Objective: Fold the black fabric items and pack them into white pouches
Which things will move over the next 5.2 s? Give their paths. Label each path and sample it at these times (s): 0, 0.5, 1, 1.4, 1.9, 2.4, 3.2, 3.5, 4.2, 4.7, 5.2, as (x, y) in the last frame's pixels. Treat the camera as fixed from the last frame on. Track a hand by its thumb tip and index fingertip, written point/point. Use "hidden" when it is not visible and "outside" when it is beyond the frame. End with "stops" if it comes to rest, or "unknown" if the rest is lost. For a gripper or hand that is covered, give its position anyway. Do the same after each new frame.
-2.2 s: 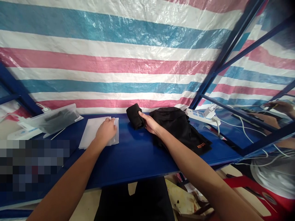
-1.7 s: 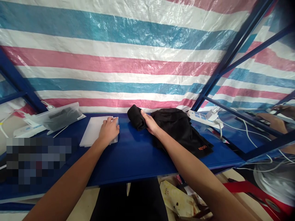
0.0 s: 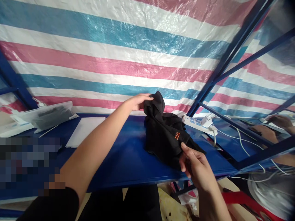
black fabric item with orange logo: (162, 126) (168, 129) (174, 135) (170, 135) stops
second black fabric item with orange logo: (54, 117) (54, 117) (54, 117) (54, 117) (54, 117) (54, 117) (49, 121) (68, 118) (116, 111) hidden hidden
translucent white zip pouch: (49, 116) (49, 116) (49, 116) (49, 116) (49, 116) (49, 116) (50, 121) (68, 118) (116, 111) (121, 116) (122, 117)
left hand: (154, 101)/(156, 98) (156, 115)/(157, 111) (156, 116)/(155, 107) (126, 120)/(124, 116) (112, 124)/(110, 122) (106, 116)/(102, 112) (87, 114)/(68, 103) unknown
right hand: (180, 145)/(181, 167) (174, 140)/(182, 130) unknown

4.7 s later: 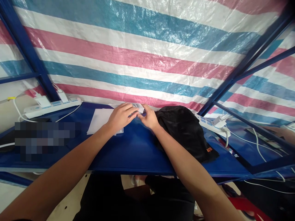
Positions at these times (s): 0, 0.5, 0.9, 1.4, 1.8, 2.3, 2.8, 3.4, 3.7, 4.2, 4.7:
left hand: (136, 112)/(138, 112) (138, 114)/(141, 113) (138, 114)/(141, 113) (139, 115)/(142, 114) (140, 114)/(142, 115) (137, 113)/(141, 112) (131, 108)/(136, 105) stops

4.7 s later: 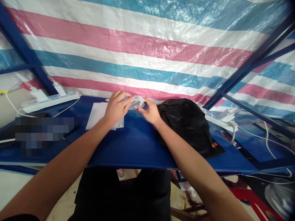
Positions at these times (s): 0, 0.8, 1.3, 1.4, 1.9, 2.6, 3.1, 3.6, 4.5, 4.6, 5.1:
left hand: (131, 102)/(138, 98) (131, 102)/(138, 99) (130, 101)/(137, 99) (130, 101)/(137, 99) (130, 101)/(137, 99) (131, 102)/(138, 99) (132, 102)/(138, 99) (135, 105)/(139, 104) (133, 104)/(135, 104) (133, 103)/(134, 104) (126, 100)/(127, 98)
right hand: (134, 108)/(138, 101) (134, 108)/(138, 101) (134, 108)/(137, 100) (134, 108)/(137, 100) (133, 108)/(137, 101) (134, 108)/(137, 100) (134, 108)/(137, 101) (133, 111)/(135, 103) (137, 104)/(137, 104) (138, 103)/(138, 104) (141, 99)/(142, 102)

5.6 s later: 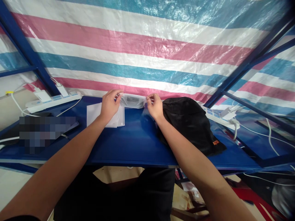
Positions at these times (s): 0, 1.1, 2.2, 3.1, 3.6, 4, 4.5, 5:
second black fabric item with orange logo: (133, 102) (134, 104) (138, 103) (138, 98) (147, 93) (150, 95) (138, 98) (132, 105)
translucent white zip pouch: (133, 101) (134, 104) (135, 102) (138, 97) (127, 94) (99, 103) (101, 113) (101, 113)
left hand: (121, 95)/(124, 93) (131, 99)/(130, 95) (130, 100)/(132, 98) (128, 95)/(129, 101) (117, 89)/(114, 100) (99, 93)/(92, 88) (136, 100)/(134, 96) (125, 94)/(124, 88)
right hand: (147, 96)/(148, 97) (142, 99)/(141, 100) (144, 102)/(145, 101) (135, 105)/(137, 102) (148, 94)/(146, 92) (152, 94)/(151, 93) (146, 95)/(142, 96) unknown

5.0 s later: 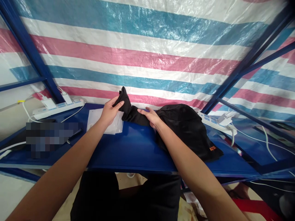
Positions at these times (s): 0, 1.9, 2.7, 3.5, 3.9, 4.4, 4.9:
second black fabric item with orange logo: (131, 112) (183, 129) stops
translucent white zip pouch: (100, 120) (100, 120) (100, 120) (125, 125) (128, 115) (129, 105) (130, 100)
stack of white pouches: (106, 123) (106, 123) (106, 123) (126, 126) (129, 117) (130, 107) (131, 102)
left hand: (125, 102)/(124, 96) (116, 123)/(113, 117) (112, 120)/(109, 113) unknown

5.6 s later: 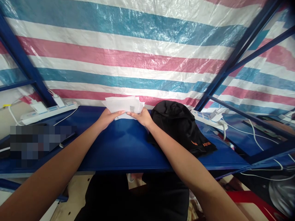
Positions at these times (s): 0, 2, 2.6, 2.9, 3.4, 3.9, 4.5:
right hand: (127, 113)/(130, 109) (135, 101)/(136, 100) (135, 101)/(134, 102) (135, 102)/(138, 98) (137, 101)/(138, 103) (138, 101)/(138, 102) (134, 102)/(140, 99)

